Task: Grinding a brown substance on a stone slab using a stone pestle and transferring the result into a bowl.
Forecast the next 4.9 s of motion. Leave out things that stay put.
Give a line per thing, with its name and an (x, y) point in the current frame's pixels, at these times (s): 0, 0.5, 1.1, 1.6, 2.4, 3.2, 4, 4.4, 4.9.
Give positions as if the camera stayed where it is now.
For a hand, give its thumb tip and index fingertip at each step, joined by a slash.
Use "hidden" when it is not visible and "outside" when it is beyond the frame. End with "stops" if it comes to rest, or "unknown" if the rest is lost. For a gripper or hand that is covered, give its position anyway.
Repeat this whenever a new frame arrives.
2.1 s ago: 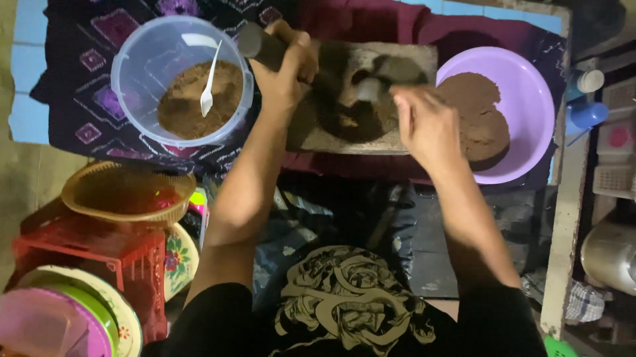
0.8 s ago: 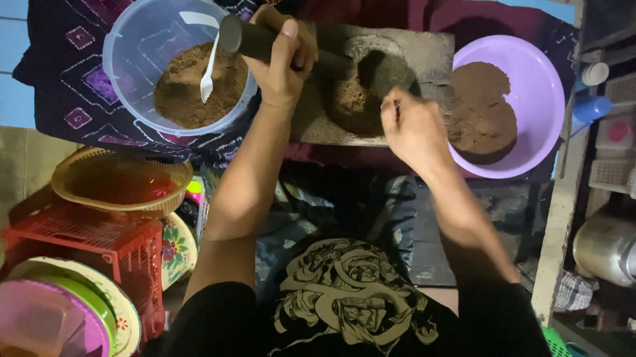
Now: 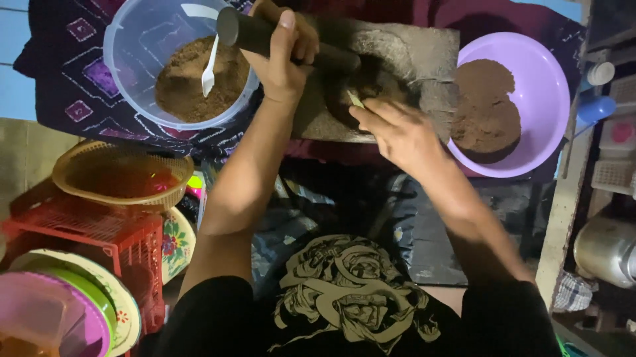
metal spoon: (366, 108) (380, 109) (394, 84) (390, 107) (392, 84) (409, 92) (388, 101) (395, 119) (396, 91)
left hand: (289, 18)/(289, 33) (286, 18)/(288, 33) (290, 24)/(288, 41) (292, 25)/(291, 39) (295, 26)/(296, 42) (295, 23)/(294, 40) (303, 23)/(300, 42) stops
right hand: (370, 119)/(355, 113) (405, 126)/(372, 125) (412, 70)/(399, 90) (396, 109)/(391, 109) (403, 78)/(394, 97) (428, 111)/(422, 106) (408, 118)/(399, 112) (415, 127)/(400, 127) (402, 93)/(395, 92)

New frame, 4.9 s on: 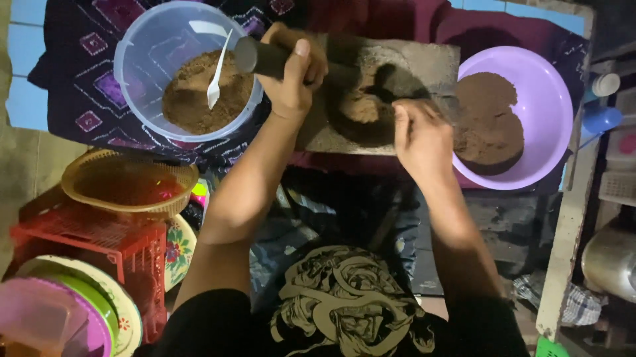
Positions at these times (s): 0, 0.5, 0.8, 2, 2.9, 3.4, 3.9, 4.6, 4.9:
dark cylindrical stone pestle: (296, 65) (296, 66) (297, 71) (289, 116) (293, 120) (291, 121) stops
metal spoon: (396, 106) (388, 116) (393, 110) (410, 71) (415, 94) (418, 105) (407, 104) stops
left hand: (304, 43)/(301, 57) (307, 44)/(300, 61) (308, 45)/(303, 61) (286, 95)/(290, 117) (285, 101)/(291, 123) (284, 99)/(292, 123) (280, 104)/(285, 117) stops
right hand: (402, 109)/(395, 106) (401, 125)/(397, 123) (402, 115)/(396, 111) (407, 93)/(408, 94) (384, 126)/(384, 127) (417, 107)/(424, 114) (418, 113)/(400, 108) (420, 101)/(406, 110) (409, 97)/(414, 107)

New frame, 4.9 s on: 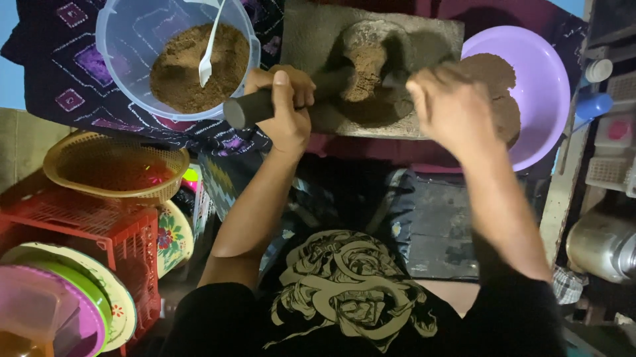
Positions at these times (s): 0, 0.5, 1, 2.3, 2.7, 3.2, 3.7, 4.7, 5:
dark cylindrical stone pestle: (288, 95) (282, 84) (279, 85) (281, 85) (280, 85) (280, 90) (283, 87) (325, 64) (351, 55)
metal spoon: (412, 85) (413, 101) (414, 84) (404, 87) (402, 91) (404, 57) (391, 102) (430, 81) (436, 79)
left hand: (279, 76)/(285, 92) (257, 58)/(265, 79) (263, 60)/(271, 79) (268, 60)/(275, 77) (269, 61)/(279, 77) (262, 68)/(274, 84) (263, 64)/(275, 82) (334, 26)/(320, 53) (377, 20)/(355, 47)
right hand: (414, 75)/(417, 87) (431, 106)/(409, 104) (440, 84)/(416, 90) (427, 95)/(409, 94) (407, 89)/(412, 93) (413, 64)/(407, 57) (413, 116)/(399, 110) (430, 87)/(420, 81) (433, 85)/(425, 80)

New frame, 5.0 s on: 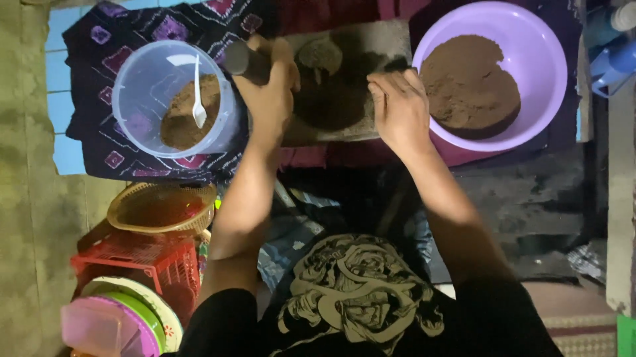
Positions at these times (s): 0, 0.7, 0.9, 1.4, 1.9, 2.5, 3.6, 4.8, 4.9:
dark cylindrical stone pestle: (273, 76) (308, 75) (294, 82) (300, 60) (277, 83) (297, 82) (283, 76) (274, 66) (271, 63)
left hand: (285, 44)/(275, 69) (323, 45)/(314, 51) (315, 58)/(309, 71) (317, 32)/(304, 51) (296, 54)/(294, 75) (321, 53)/(301, 78) (299, 48)/(286, 75) (293, 37)/(281, 59) (293, 36)/(281, 55)

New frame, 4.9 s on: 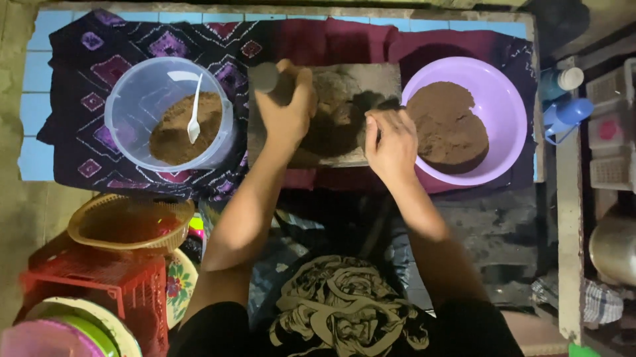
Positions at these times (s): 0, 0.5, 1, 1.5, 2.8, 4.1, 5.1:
dark cylindrical stone pestle: (283, 90) (295, 83) (294, 85) (303, 94) (301, 108) (292, 121) (302, 113)
left hand: (305, 69)/(294, 84) (311, 64)/(312, 84) (310, 65)/(311, 84) (326, 79)/(326, 106) (323, 94)/(321, 116) (303, 95)/(295, 126) (316, 90)/(305, 114)

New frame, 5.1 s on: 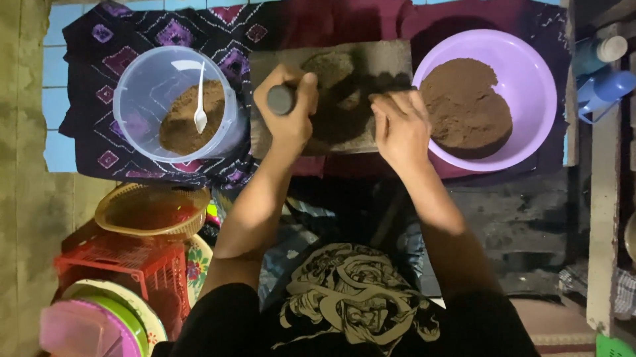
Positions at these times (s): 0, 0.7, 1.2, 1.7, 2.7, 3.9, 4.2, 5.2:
dark cylindrical stone pestle: (297, 99) (303, 106) (279, 114) (255, 113) (253, 112) (272, 111) (284, 109) (278, 78)
metal spoon: (376, 96) (371, 84) (370, 101) (352, 102) (347, 115) (362, 87) (363, 89) (367, 94)
left hand: (311, 73)/(301, 99) (323, 86)/(307, 110) (290, 92)/(280, 117) (254, 91)/(255, 112) (253, 93)/(248, 117) (286, 98)/(274, 108) (292, 94)/(284, 116) (299, 50)/(279, 77)
right hand: (379, 102)/(371, 102) (380, 100)/(371, 92) (371, 107)/(370, 111) (358, 106)/(352, 116) (348, 123)/(342, 130) (369, 99)/(359, 95) (367, 98)/(359, 94) (362, 105)/(358, 96)

